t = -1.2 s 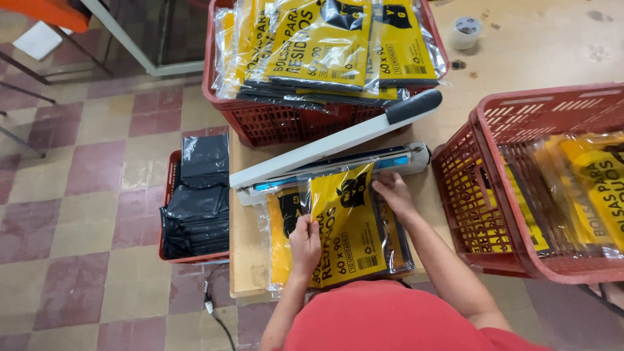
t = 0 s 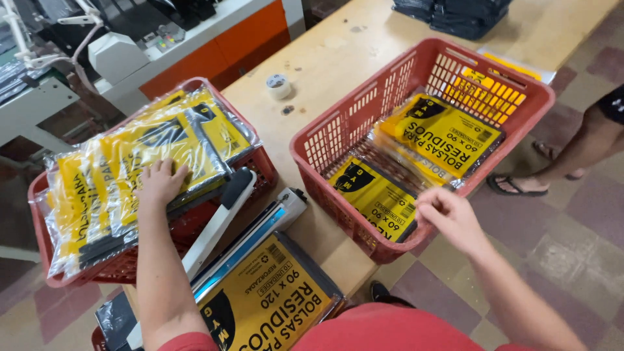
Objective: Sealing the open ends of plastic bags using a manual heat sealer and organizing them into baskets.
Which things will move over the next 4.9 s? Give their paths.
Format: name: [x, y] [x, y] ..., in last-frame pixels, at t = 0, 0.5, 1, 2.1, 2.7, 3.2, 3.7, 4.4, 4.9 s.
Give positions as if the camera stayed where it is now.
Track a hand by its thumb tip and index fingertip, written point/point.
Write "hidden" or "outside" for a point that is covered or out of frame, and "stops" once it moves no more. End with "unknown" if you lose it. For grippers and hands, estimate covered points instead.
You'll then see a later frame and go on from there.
yellow 60x90 trash bag packet: [375, 198] [371, 208] [374, 204] [283, 316] [264, 306] [259, 302] [258, 302] [255, 313] [252, 312]
white heat sealer lever with black grip: [200, 249] [200, 249] [200, 249] [200, 249] [200, 249] [200, 249] [215, 246] [212, 263] [214, 261]
left hand: [194, 165]/[174, 164] [289, 300]/[281, 266] [291, 342]/[292, 330] [227, 346]/[173, 309] [208, 311]/[206, 313] [190, 306]/[198, 305] [185, 311]/[196, 307] [214, 316]/[213, 326] [222, 316]/[210, 324]
right hand: [416, 209]/[413, 208] [364, 184]/[369, 161] [350, 182]/[368, 160] [327, 350]/[333, 337] [256, 244]/[263, 243] [258, 231]/[262, 229] [198, 243]/[222, 235] [200, 261]/[223, 240] [204, 259]/[223, 234]

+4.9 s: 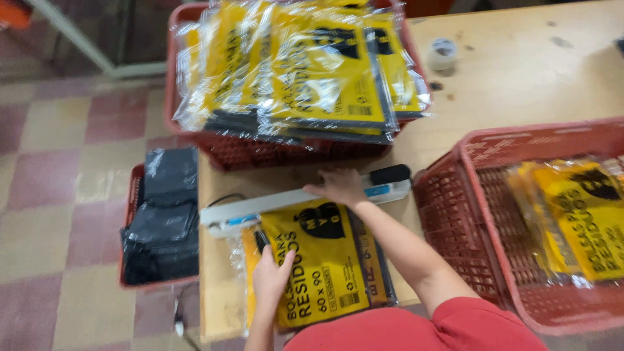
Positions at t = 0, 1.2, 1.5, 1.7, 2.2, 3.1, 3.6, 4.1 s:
yellow 60x90 trash bag packet: [314, 261] [298, 288] [322, 299] [343, 291] [290, 39] [307, 70] stops
yellow 60x90 trash bag packet: [590, 216] hidden hidden hidden hidden [601, 225] [612, 227] outside
white heat sealer lever with black grip: [307, 195] [325, 186] stops
left hand: [293, 250]/[271, 246] [274, 287]/[274, 283] [293, 306]/[291, 294] [291, 296]/[293, 285] [246, 67]/[240, 57] unknown
right hand: [304, 189]/[321, 173] [282, 251]/[302, 239] outside/[348, 336] [426, 307]/[451, 300] outside [539, 189]/[546, 188] [570, 179]/[565, 183] outside

